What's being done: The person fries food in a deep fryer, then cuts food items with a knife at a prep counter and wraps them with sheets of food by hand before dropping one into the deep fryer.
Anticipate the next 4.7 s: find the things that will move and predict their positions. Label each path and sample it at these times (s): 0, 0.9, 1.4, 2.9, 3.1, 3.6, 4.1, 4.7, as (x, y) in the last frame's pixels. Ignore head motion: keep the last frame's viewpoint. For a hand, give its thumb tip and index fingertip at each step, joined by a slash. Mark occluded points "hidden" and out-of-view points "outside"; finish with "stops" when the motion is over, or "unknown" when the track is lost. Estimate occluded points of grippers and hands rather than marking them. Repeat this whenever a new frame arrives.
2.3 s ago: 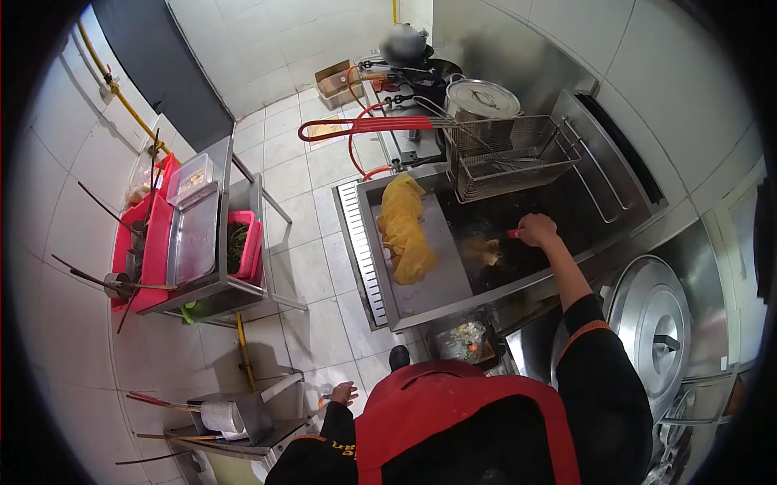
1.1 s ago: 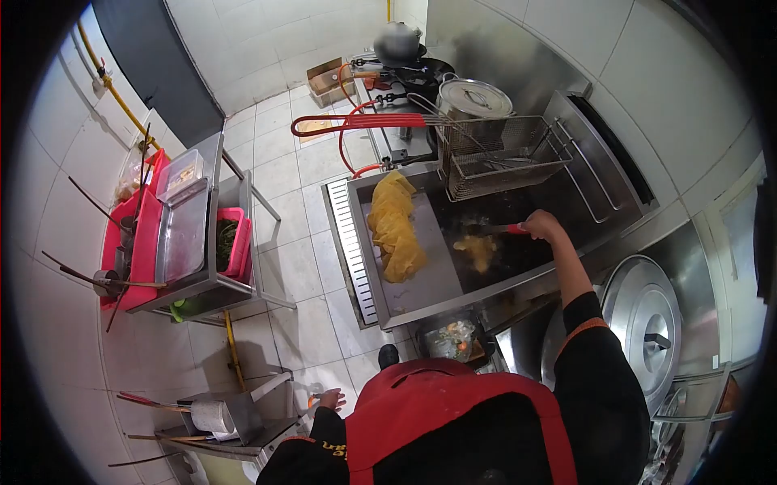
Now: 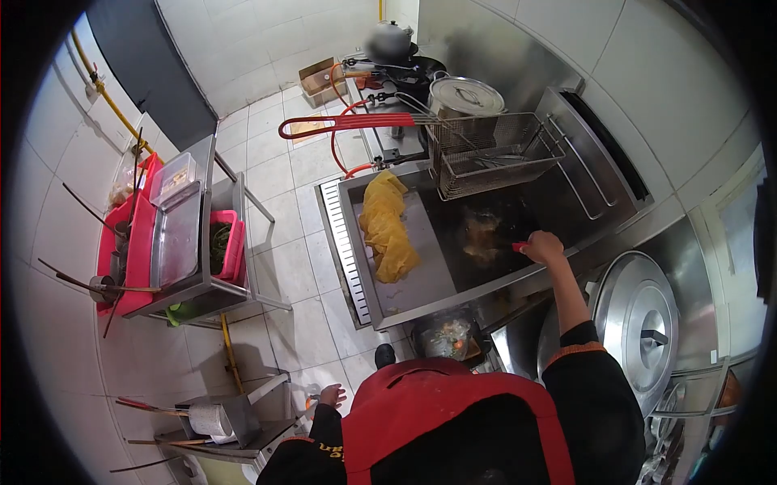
red-handled metal tongs: (511, 245) (512, 232) (525, 229) (529, 231) (527, 240) (547, 250) (523, 240) (522, 215)
golden fried food piece: (481, 239) (463, 249) (468, 238) (496, 230) (498, 231) (501, 244) (502, 257) (489, 222)
right hand: (523, 250)/(534, 244) (533, 233)/(535, 230) (541, 235)/(548, 231) (541, 234)/(552, 233) (539, 243)/(549, 240) (558, 249)/(569, 247) (533, 239)/(536, 236) (528, 224)/(537, 221)

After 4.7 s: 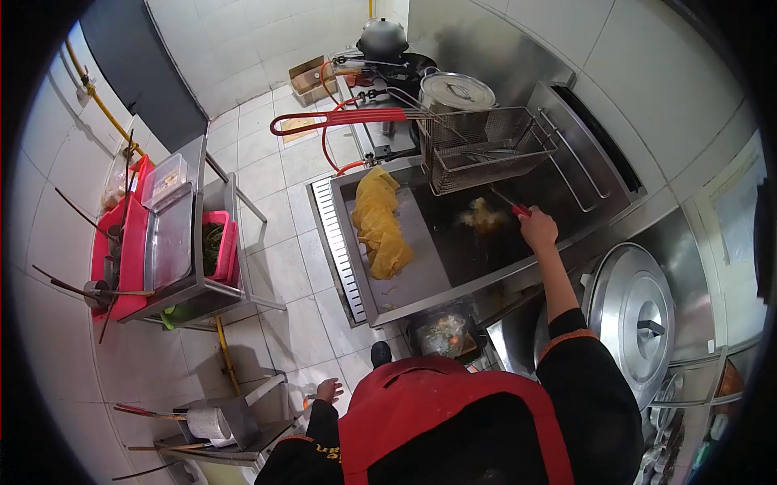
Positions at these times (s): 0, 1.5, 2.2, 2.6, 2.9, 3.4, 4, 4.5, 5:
red-handled metal tongs: (515, 209) (511, 231) (507, 260) (512, 248) (511, 243) (502, 242) (501, 186) (480, 168) hidden
golden fried food piece: (482, 216) (476, 211) (483, 222) (484, 231) (483, 233) (495, 217) (499, 212) stops
left hand: (332, 379)/(338, 377) (332, 380)/(336, 378) (333, 384)/(337, 382) (334, 377)/(339, 376) (331, 391)/(336, 387) (333, 381)/(339, 378) (325, 376)/(329, 375) (320, 365)/(325, 363) (405, 370)/(404, 371)
right hand: (522, 217)/(531, 215) (526, 243)/(525, 235) (519, 272)/(525, 263) (521, 259)/(529, 251) (519, 253)/(526, 245) (512, 255)/(519, 247) (540, 217)/(548, 192) (480, 183)/(486, 169) (586, 468)/(582, 466)

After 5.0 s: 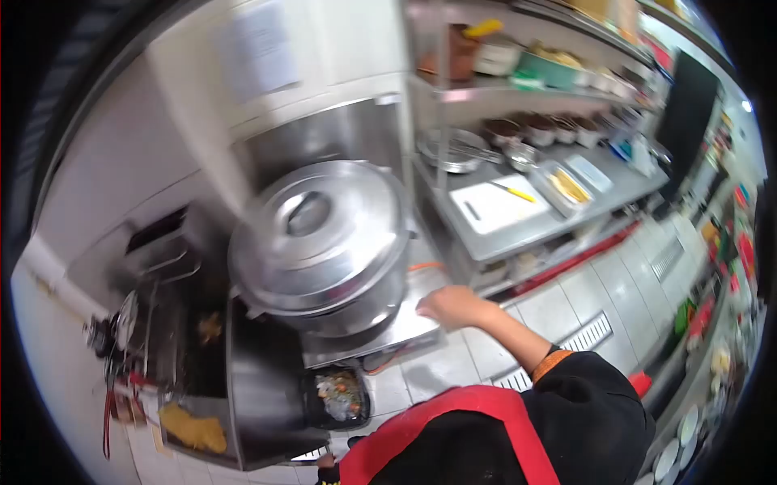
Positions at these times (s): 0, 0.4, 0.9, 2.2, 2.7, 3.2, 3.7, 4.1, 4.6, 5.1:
yellow-handled small knife: (512, 192) (512, 192) (512, 192) (512, 192) (512, 192) (512, 192) (515, 193) (505, 198) (526, 181) (528, 184)
pale yellow round dumpling: hidden hidden hidden (540, 45) (534, 46) (541, 36) (521, 128) (494, 166) (518, 152) (532, 145)
left hand: (336, 446)/(340, 445) (450, 321)/(452, 321) (499, 185)/(500, 180) (542, 46)/(534, 38) (532, 38)/(526, 39) (536, 30)/(541, 30) (512, 124)/(515, 120) (481, 161)/(489, 156) (506, 144)/(510, 142) (519, 138)/(522, 137)
right hand: (420, 313)/(427, 311) (628, 310)/(625, 307) (587, 228)/(583, 225) (613, 143)/(609, 139) (621, 153)/(617, 150) (611, 154)/(607, 151) (547, 184)/(539, 177) (522, 185)/(519, 182) (545, 159)/(544, 162) (548, 160)/(547, 163)

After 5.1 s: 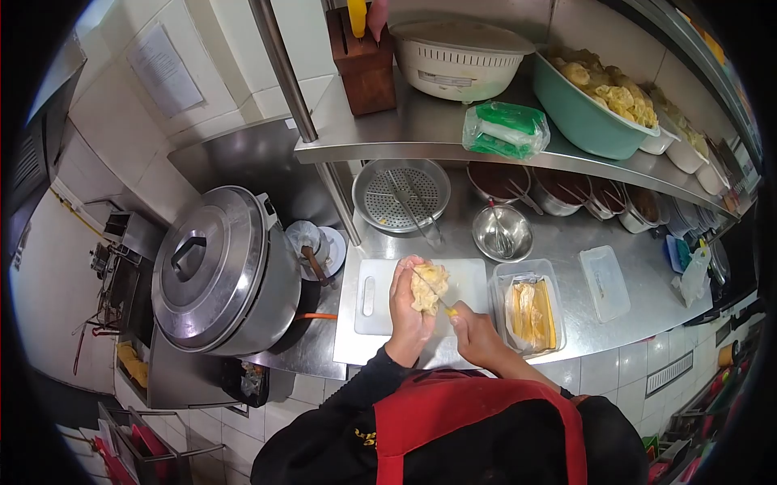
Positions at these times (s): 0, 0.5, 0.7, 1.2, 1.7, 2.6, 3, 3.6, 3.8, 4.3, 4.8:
yellow-handled small knife: (446, 307) (457, 304) (471, 303) (505, 304) (468, 316) (461, 307) (476, 294) (486, 298) (462, 296) (464, 290) (464, 290)
pale yellow round dumpling: (427, 286) (443, 294) (442, 294) (451, 296) (434, 285) (440, 295) (440, 289) (403, 282) (395, 282) (410, 291) (437, 292)
thin pale tofu skin sheet: hidden hidden hidden hidden hidden hidden hidden hidden hidden (523, 298) (536, 290)
left hand: (406, 266)/(416, 263) (422, 274)/(437, 262) (423, 274)/(446, 267) (429, 282)/(452, 273) (413, 262)/(424, 259) (416, 278)/(430, 273) (416, 278)/(441, 274) (382, 279)/(403, 269) (374, 279)/(391, 269) (394, 282)/(406, 276) (422, 281)/(436, 276)
right hand: (453, 318)/(455, 317) (462, 315)/(463, 312) (477, 313)/(482, 309) (512, 310)/(513, 311) (472, 326)/(473, 328) (457, 317)/(461, 309) (472, 303)/(474, 301) (485, 310)/(485, 313) (460, 312)/(461, 305) (524, 299)/(525, 293) (544, 292)/(546, 292)

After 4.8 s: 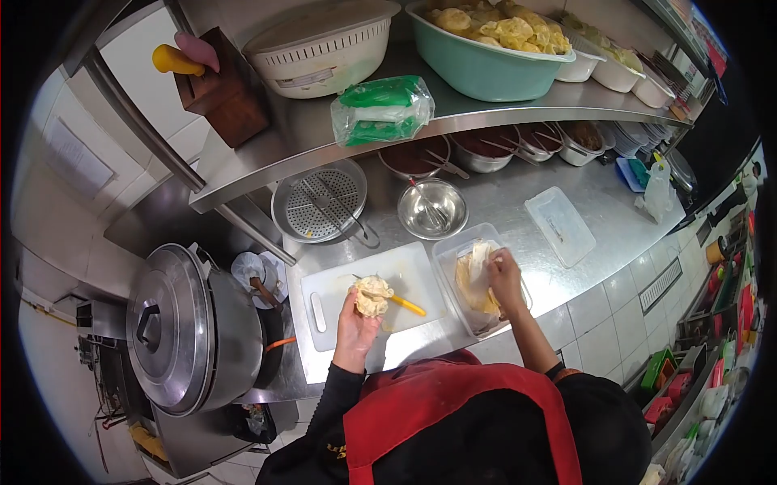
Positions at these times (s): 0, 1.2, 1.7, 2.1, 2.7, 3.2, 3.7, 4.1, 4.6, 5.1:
pale yellow round dumpling: (371, 296) (403, 301) (427, 300) (418, 300) (412, 299) (410, 302) (403, 301) (400, 303) (409, 305) (415, 300)
thin pale tofu skin sheet: (480, 262) (380, 328) (405, 298) (398, 286) (379, 295) (378, 299) (371, 298) (374, 297) (374, 301) (387, 292)
left hand: (352, 289)/(366, 279) (378, 308)/(395, 279) (405, 308)/(416, 287) (393, 293)/(403, 270) (387, 295)/(398, 277) (389, 298)/(401, 281) (389, 300)/(390, 284) (387, 301)/(397, 289) (397, 306)/(400, 285) (408, 315)/(409, 287)
right hand: (489, 261)/(490, 261) (405, 323)/(398, 274) (418, 297)/(427, 270) (415, 291)/(425, 266) (418, 301)/(410, 273) (420, 301)/(415, 278) (418, 301)/(416, 272) (437, 314)/(425, 309) (431, 323)/(414, 309) (434, 309)/(416, 300)

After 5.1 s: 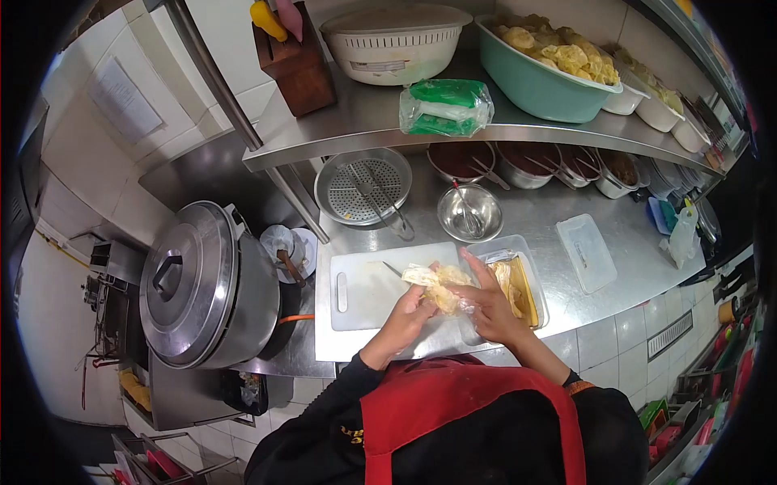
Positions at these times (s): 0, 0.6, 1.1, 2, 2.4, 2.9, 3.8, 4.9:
pale yellow round dumpling: (447, 289) (434, 287) (434, 291) (404, 301) (399, 295) (399, 297) (400, 301) hidden
thin pale tofu skin sheet: (421, 276) (420, 267) (419, 268) (388, 286) (384, 278) (385, 281) (387, 285) hidden
left hand: (438, 302)/(443, 276) (424, 296)/(427, 267) (425, 293)/(420, 265) (392, 295)/(399, 282) (377, 288)/(392, 276) unknown
right hand: (463, 300)/(448, 288) (448, 308)/(447, 284) (445, 313)/(448, 289) (502, 281)/(498, 276) (487, 292)/(487, 294) (488, 288)/(486, 288) (489, 291)/(483, 292) (489, 295)/(485, 293)

